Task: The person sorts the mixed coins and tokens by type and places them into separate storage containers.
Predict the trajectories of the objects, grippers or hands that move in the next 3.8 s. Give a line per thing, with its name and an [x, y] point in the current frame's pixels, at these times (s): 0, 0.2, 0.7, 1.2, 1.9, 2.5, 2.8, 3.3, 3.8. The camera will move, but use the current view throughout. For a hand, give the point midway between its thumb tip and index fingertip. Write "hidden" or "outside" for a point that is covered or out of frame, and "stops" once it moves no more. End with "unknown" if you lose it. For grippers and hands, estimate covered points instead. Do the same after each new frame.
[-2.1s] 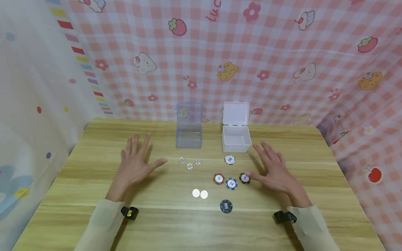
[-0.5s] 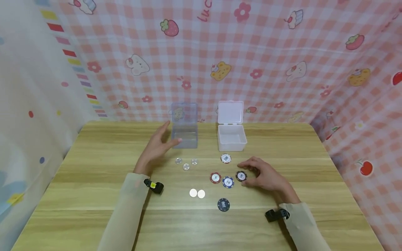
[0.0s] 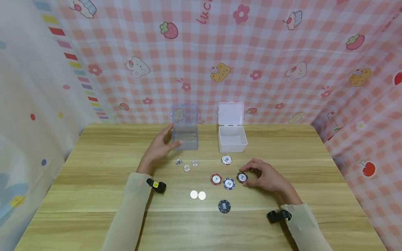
black poker chip with white center: [242, 178] [242, 178] [243, 178] [243, 179] [243, 180] [243, 177] [241, 175] [237, 167] [232, 157]
right hand: [239, 175] [239, 175] [240, 176] [240, 177] [240, 178] [240, 175] [238, 173] [234, 167] [230, 157]

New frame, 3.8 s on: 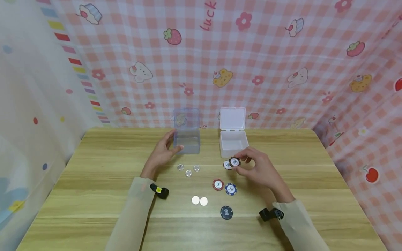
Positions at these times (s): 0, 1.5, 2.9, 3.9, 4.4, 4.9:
black poker chip with white center: [234, 162] [215, 143] [195, 136] [193, 146] stops
right hand: [232, 162] [213, 142] [195, 137] [194, 133] [198, 136] [205, 143]

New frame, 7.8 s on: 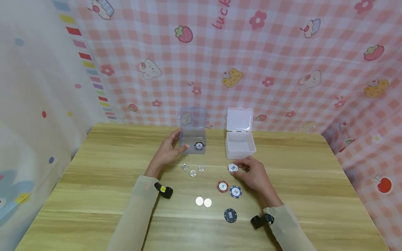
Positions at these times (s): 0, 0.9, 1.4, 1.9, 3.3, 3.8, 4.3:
white poker chip: [233, 167] [233, 169] [230, 166] [222, 159] [206, 133] [201, 130] [199, 139]
right hand: [230, 166] [230, 168] [228, 167] [220, 159] [205, 134] [201, 131] [199, 132]

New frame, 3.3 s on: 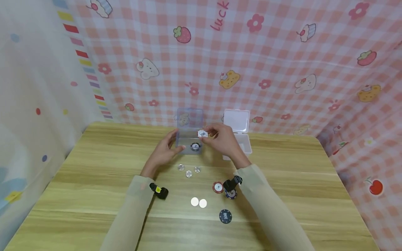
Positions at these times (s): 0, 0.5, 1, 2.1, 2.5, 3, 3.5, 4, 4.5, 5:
white poker chip: [203, 134] [198, 131] [196, 139] stops
right hand: [201, 135] [197, 132] [196, 132] [199, 135] [203, 142] [207, 153] [211, 166] [215, 177] [217, 183] [217, 185]

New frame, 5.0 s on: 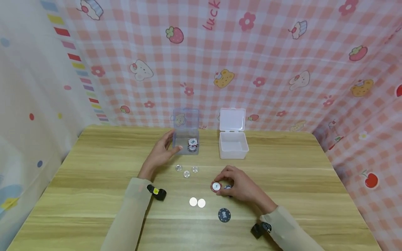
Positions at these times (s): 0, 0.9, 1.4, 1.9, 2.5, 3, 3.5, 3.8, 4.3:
red poker chip: [216, 186] [215, 184] [211, 176] [207, 168] [204, 158] [199, 149] [196, 142] [193, 140] [190, 137]
right hand: [215, 184] [213, 182] [210, 175] [206, 168] [203, 159] [199, 150] [196, 143] [194, 141] [191, 138]

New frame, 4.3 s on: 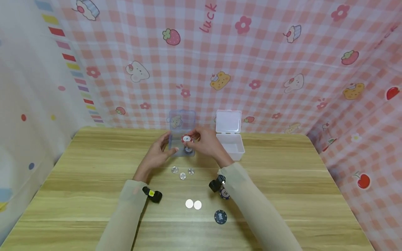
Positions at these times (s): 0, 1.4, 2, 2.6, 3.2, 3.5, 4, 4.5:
red poker chip: [187, 139] [183, 151] stops
right hand: [187, 139] [185, 136] [189, 145] [194, 155] [204, 167] [211, 171] [220, 180] [223, 190]

